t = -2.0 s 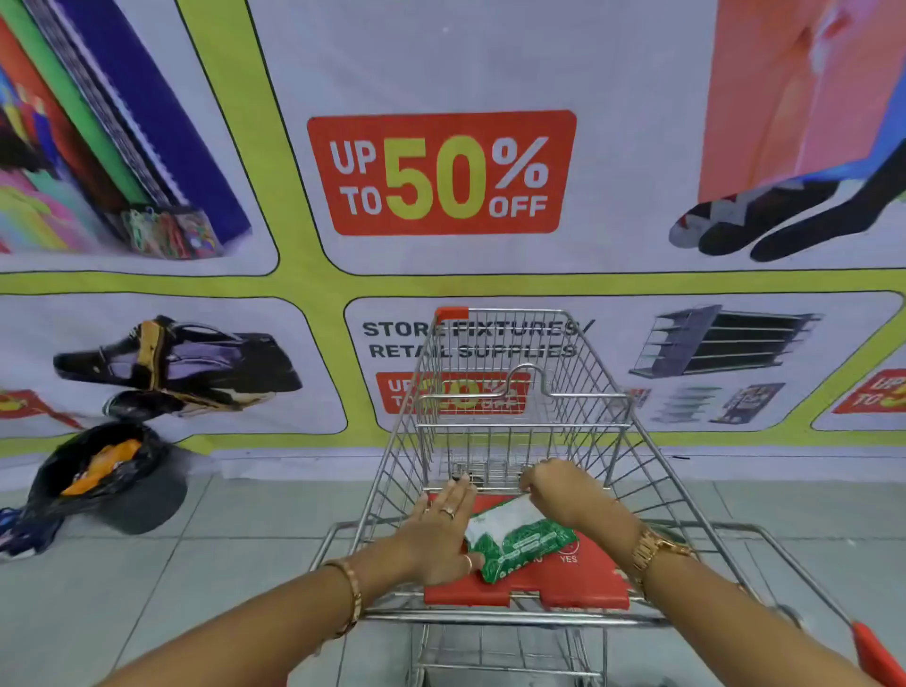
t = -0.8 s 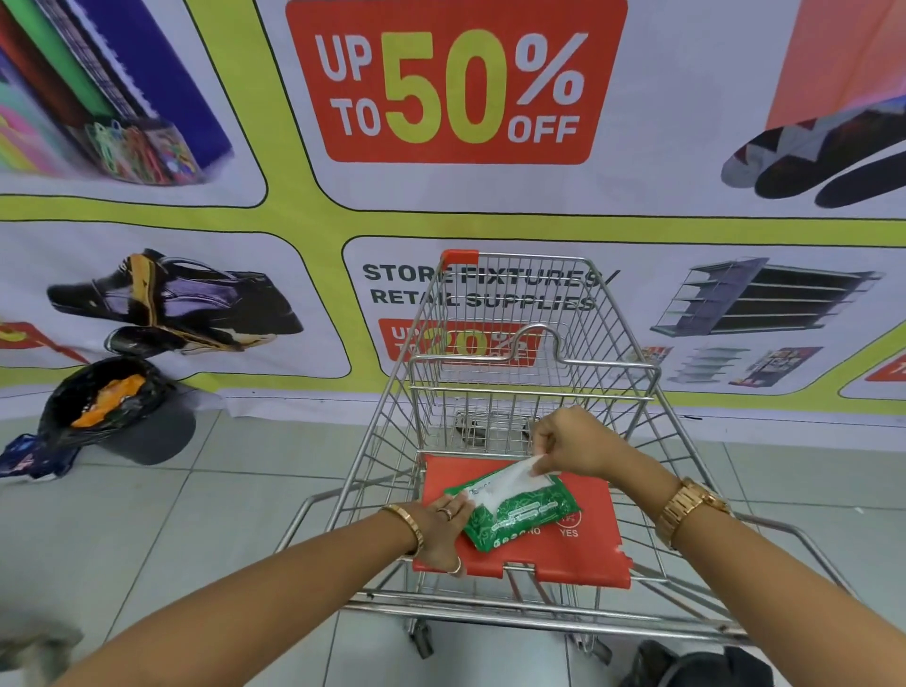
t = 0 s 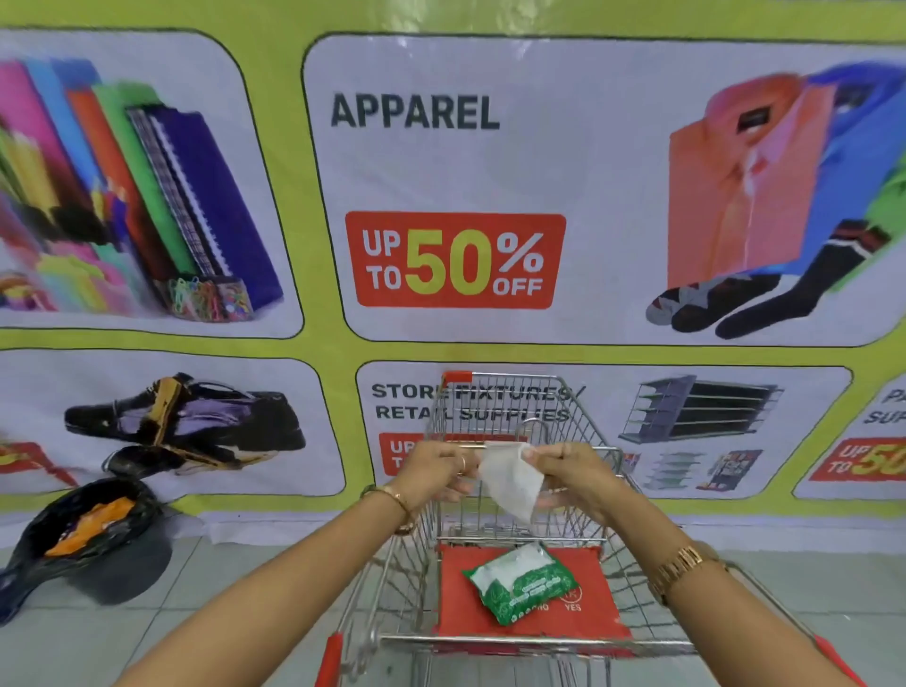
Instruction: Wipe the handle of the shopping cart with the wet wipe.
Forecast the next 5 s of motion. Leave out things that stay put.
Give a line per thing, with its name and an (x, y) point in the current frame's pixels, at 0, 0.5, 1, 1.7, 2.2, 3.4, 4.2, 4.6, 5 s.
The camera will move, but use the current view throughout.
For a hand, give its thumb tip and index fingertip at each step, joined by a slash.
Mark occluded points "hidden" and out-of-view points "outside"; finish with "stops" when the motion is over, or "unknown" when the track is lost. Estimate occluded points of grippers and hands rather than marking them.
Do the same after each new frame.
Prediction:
white wet wipe: (511, 477) (490, 468) (514, 466) (534, 436) (527, 437) (542, 428) (575, 672) outside outside
left hand: (480, 457)/(481, 468) (479, 442)/(479, 456) (505, 449)/(502, 461) (493, 431)/(506, 436) (495, 446)/(502, 441) (471, 430)/(475, 429) (474, 619)/(451, 621) outside (456, 661)/(446, 650)
right hand: (521, 459)/(517, 467) (496, 462)/(492, 450) (518, 455)/(515, 446) (564, 445)/(564, 431) (545, 440)/(544, 437) (601, 442)/(583, 436) (688, 619)/(692, 632) outside outside

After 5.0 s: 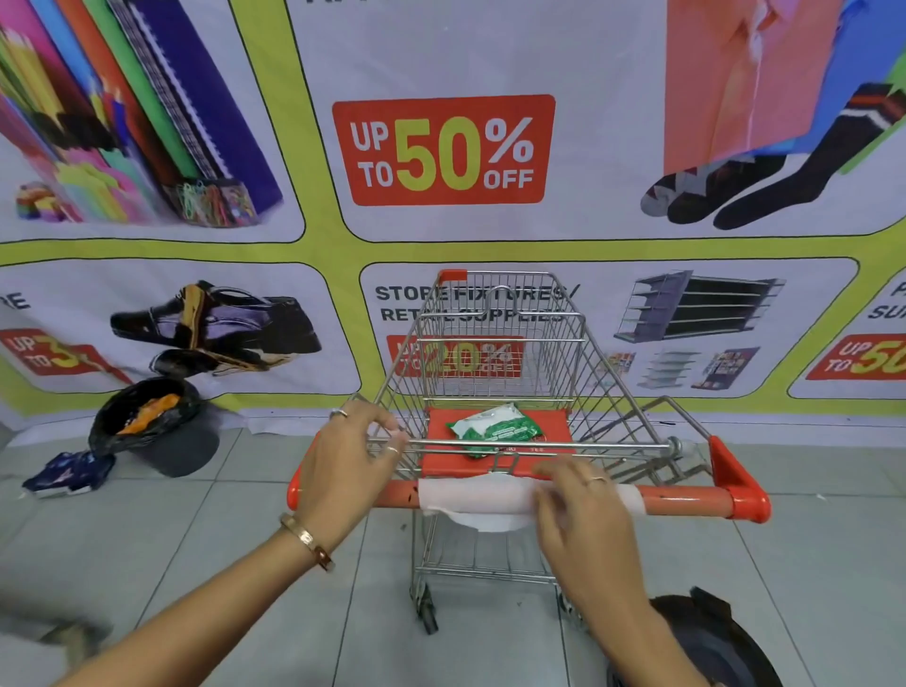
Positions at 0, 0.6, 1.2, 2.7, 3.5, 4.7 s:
white wet wipe: (512, 499) (483, 499) (480, 494) (520, 497) (474, 492) (435, 478)
left hand: (405, 430)/(397, 422) (338, 426)/(312, 401) (352, 430)/(336, 394) (353, 425)/(335, 391) (342, 464)/(328, 447) (351, 453)/(344, 439)
right hand: (540, 487)/(531, 479) (417, 487)/(432, 504) (425, 477)/(439, 495) (449, 480)/(463, 487) (434, 481)/(443, 468) (418, 461)/(436, 480)

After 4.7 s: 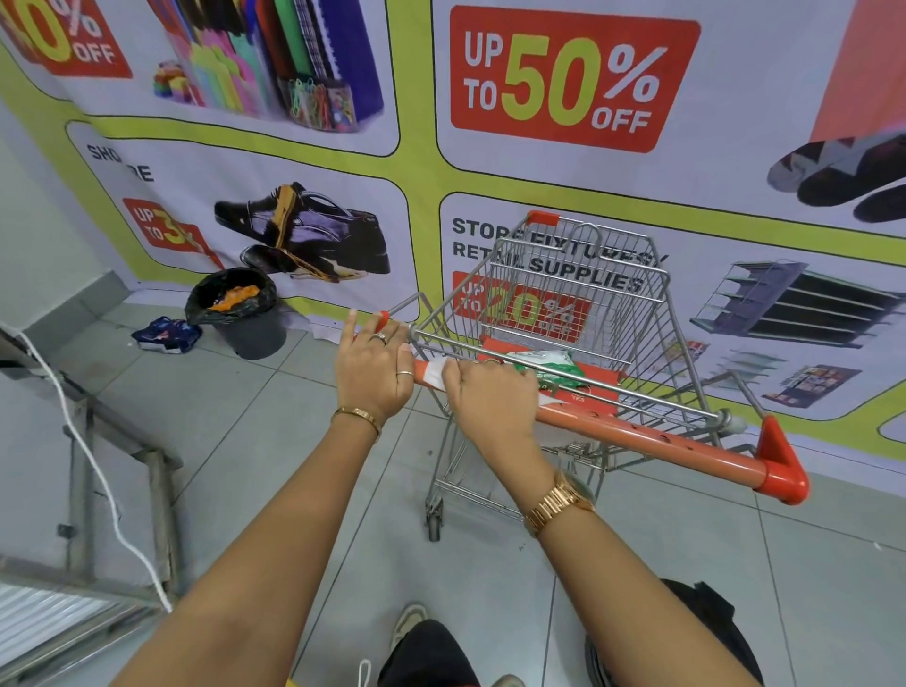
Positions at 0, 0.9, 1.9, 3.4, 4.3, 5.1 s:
white wet wipe: (474, 385) (560, 406) (583, 414) (653, 433) (628, 436) (690, 450)
left hand: (403, 344)/(398, 335) (408, 343)/(405, 332) (478, 352)/(467, 331) (487, 362)/(480, 353) (484, 362)/(476, 359) (487, 365)/(477, 366)
right hand: (462, 364)/(475, 389) (535, 378)/(540, 407) (559, 404)/(561, 415) (617, 407)/(613, 432) (614, 426)/(618, 411) (677, 433)/(673, 432)

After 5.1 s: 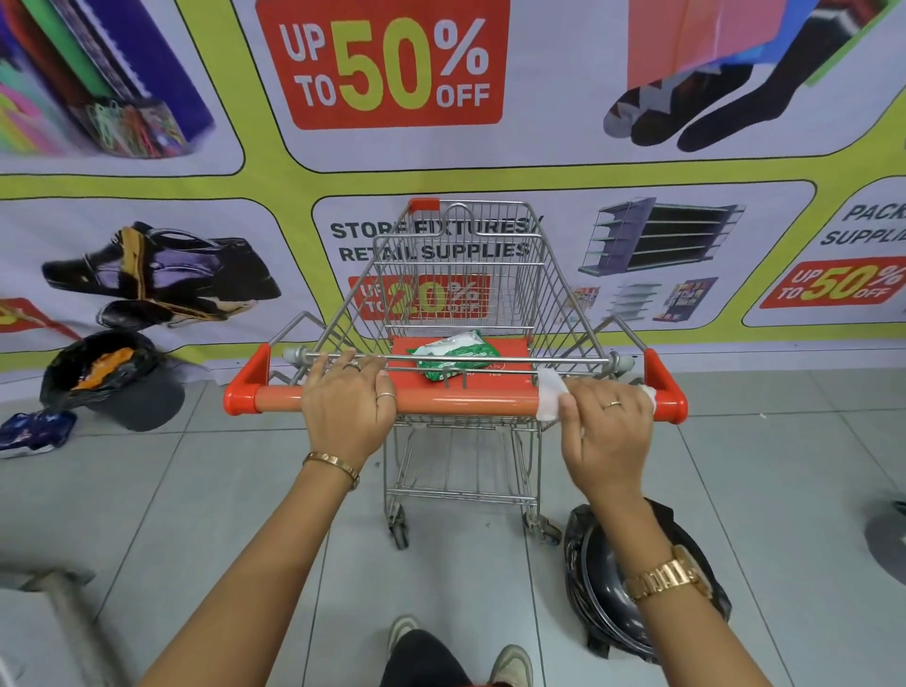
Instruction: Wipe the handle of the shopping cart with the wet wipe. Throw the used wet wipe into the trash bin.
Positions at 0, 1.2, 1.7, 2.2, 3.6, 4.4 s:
white wet wipe: (587, 398) (503, 148) (650, 243) (839, 413) (711, 560) (702, 573)
left hand: (383, 373)/(377, 375) (453, 176)/(457, 175) (585, 223)/(590, 223) (756, 369)/(746, 369) (683, 529)/(670, 521) (685, 520)/(691, 515)
right hand: (572, 387)/(571, 385) (592, 69)/(572, 49) (810, 236)/(804, 223) outside (783, 600)/(783, 593) (798, 596)/(785, 582)

